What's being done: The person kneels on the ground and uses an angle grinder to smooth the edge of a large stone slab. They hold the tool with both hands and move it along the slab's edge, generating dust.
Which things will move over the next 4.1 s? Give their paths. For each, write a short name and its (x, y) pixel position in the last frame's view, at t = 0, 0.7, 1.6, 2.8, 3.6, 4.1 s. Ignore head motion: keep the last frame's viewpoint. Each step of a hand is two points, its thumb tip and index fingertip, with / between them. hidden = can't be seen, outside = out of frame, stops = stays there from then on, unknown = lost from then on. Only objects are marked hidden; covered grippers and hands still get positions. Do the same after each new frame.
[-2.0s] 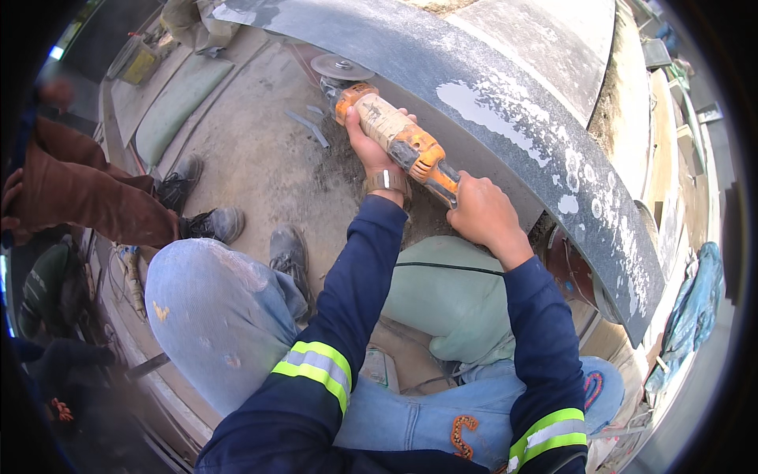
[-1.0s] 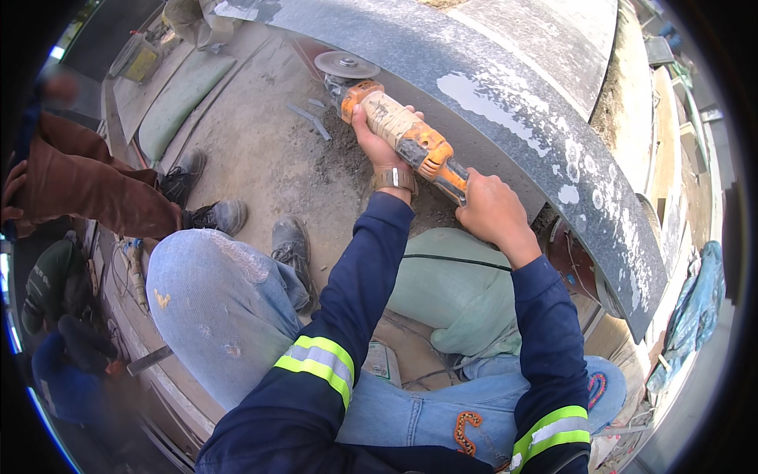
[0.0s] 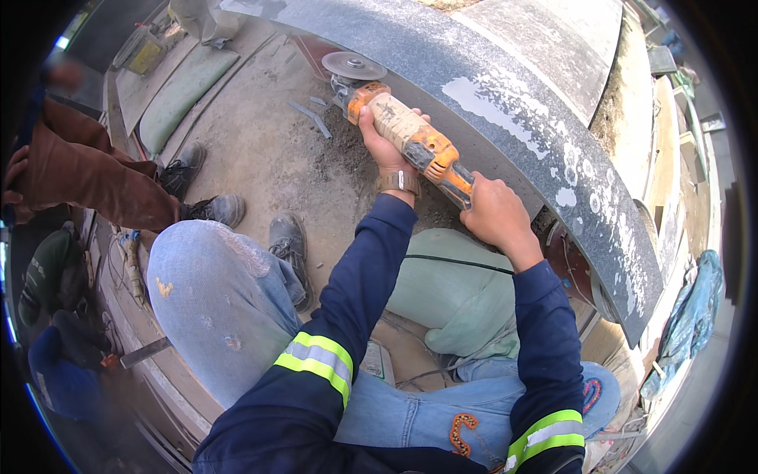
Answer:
orange angle grinder: (406, 132) (400, 123) (397, 119) (408, 128) stops
left hand: (357, 110)/(396, 102) (350, 102)/(388, 93) (347, 99)/(384, 88) (355, 109)/(394, 98) stops
right hand: (473, 209)/(477, 193) (464, 199)/(467, 181) (461, 193)/(463, 177) (474, 207)/(475, 188) stops

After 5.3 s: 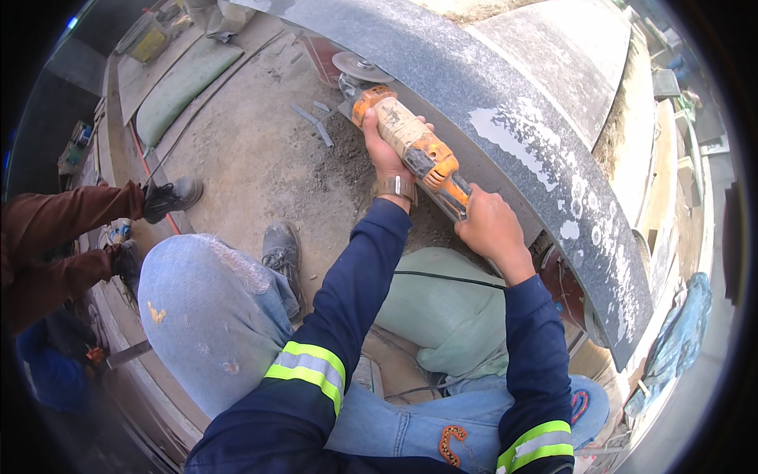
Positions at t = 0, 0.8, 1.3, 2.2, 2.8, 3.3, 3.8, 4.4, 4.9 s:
orange angle grinder: (410, 136) (416, 144) (420, 148) (424, 153) (418, 146) (415, 141) (411, 137) (414, 139) (421, 147)
left hand: (361, 112)/(398, 106) (364, 119)/(402, 111) (367, 123)/(407, 113) (370, 127)/(411, 119) (367, 119)/(406, 109) (366, 114)/(403, 107) (361, 110)/(401, 107) (364, 117)/(401, 107) (368, 124)/(411, 118)
right hand: (467, 219)/(470, 197) (474, 229)/(478, 208) (478, 235)/(481, 206) (482, 239)/(485, 209) (477, 231)/(480, 202) (473, 226)/(475, 199) (469, 221)/(471, 201) (472, 226)/(475, 204) (479, 235)/(481, 210)

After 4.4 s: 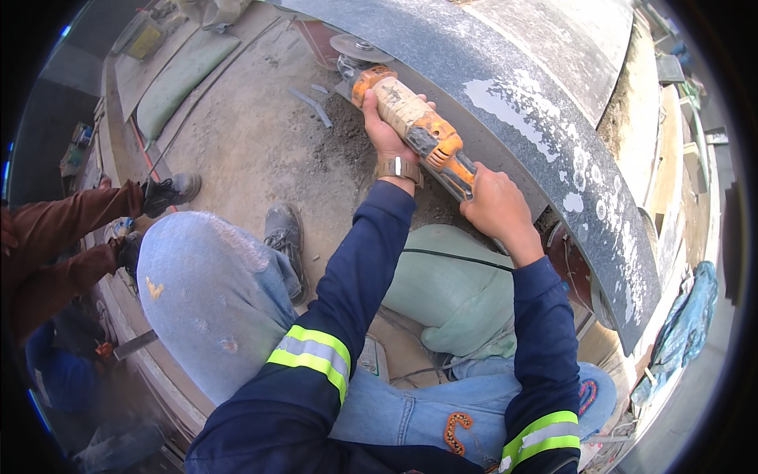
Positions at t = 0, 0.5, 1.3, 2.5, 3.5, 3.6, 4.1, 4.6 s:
orange angle grinder: (411, 114) (418, 121) (427, 132) (429, 137) (420, 126) (416, 119) stops
left hand: (360, 94)/(397, 84) (364, 101)/(407, 94) (370, 109)/(414, 100) (376, 115)/(417, 105) (367, 102)/(405, 92) (365, 98)/(403, 88) stops
right hand: (473, 200)/(475, 178) (481, 209)/(482, 185) (488, 217)/(492, 191) (491, 225)/(494, 191) (479, 211)/(482, 180) (477, 204)/(479, 176) stops

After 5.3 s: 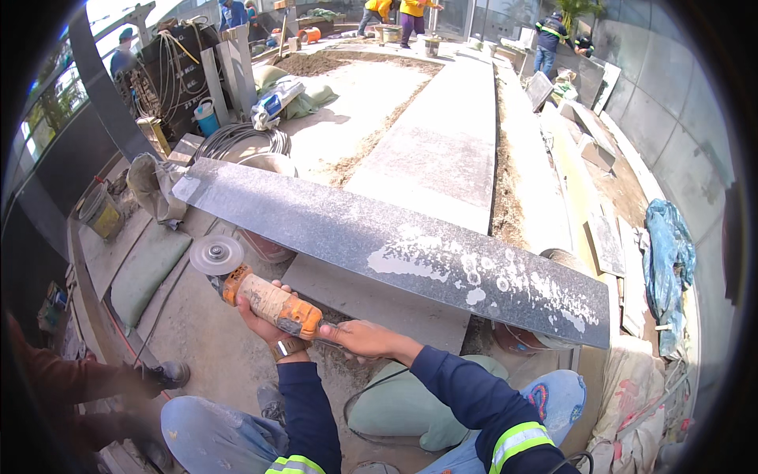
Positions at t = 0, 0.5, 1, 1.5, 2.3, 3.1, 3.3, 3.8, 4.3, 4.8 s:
orange angle grinder: (270, 301) (343, 283) (325, 332) (353, 302) (518, 281) (447, 274) (465, 282) (490, 308) (497, 313) (491, 290)
metal can with green-bordered label: (377, 468) (377, 468) (377, 468) (377, 468) (377, 468) outside outside outside outside outside
left hand: (235, 300)/(264, 278) (298, 238)/(341, 239) (288, 300)/(328, 304) (338, 274)/(358, 278) (374, 424)/(374, 405) outside/(325, 469) outside/(336, 468) outside outside outside
right hand: (320, 335)/(343, 341) (382, 339)/(376, 373) (357, 426)/(378, 418) (383, 400)/(390, 398) (501, 305)/(500, 304) (451, 337)/(452, 336) (473, 343)/(472, 342) (501, 355)/(499, 350) (516, 354)/(511, 347) (524, 344)/(519, 336)

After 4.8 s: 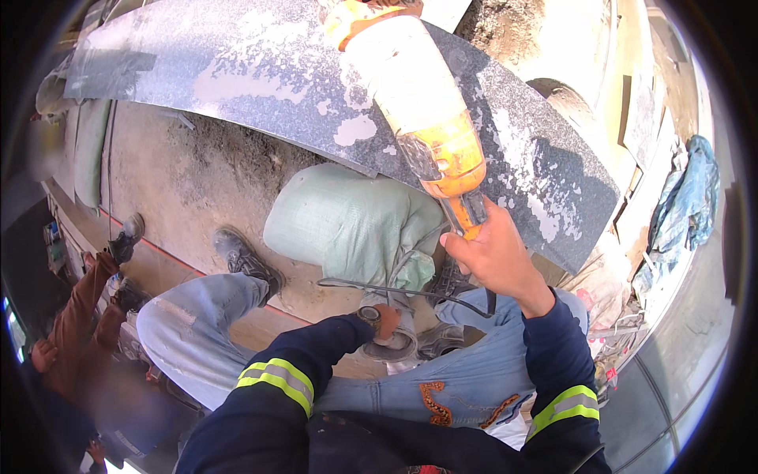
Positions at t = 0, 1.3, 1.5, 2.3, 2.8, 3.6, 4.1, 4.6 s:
orange angle grinder: (420, 107) (389, 143) (334, 155) (198, 194) (221, 198) (226, 197) (205, 176) (210, 166)
left hand: (389, 334)/(390, 318) (376, 295)/(359, 290) (272, 167)/(268, 169) (135, 189)/(173, 133) (182, 194)/(202, 167) (183, 194)/(205, 160) (152, 194)/(173, 148) (162, 186)/(182, 140)
right hand: (450, 238)/(455, 207) (422, 275)/(438, 280) (389, 276)/(406, 277) (275, 230)/(298, 244) (282, 217)/(295, 220) (278, 239)/(302, 222) (294, 231)/(301, 198) (298, 218)/(305, 180)

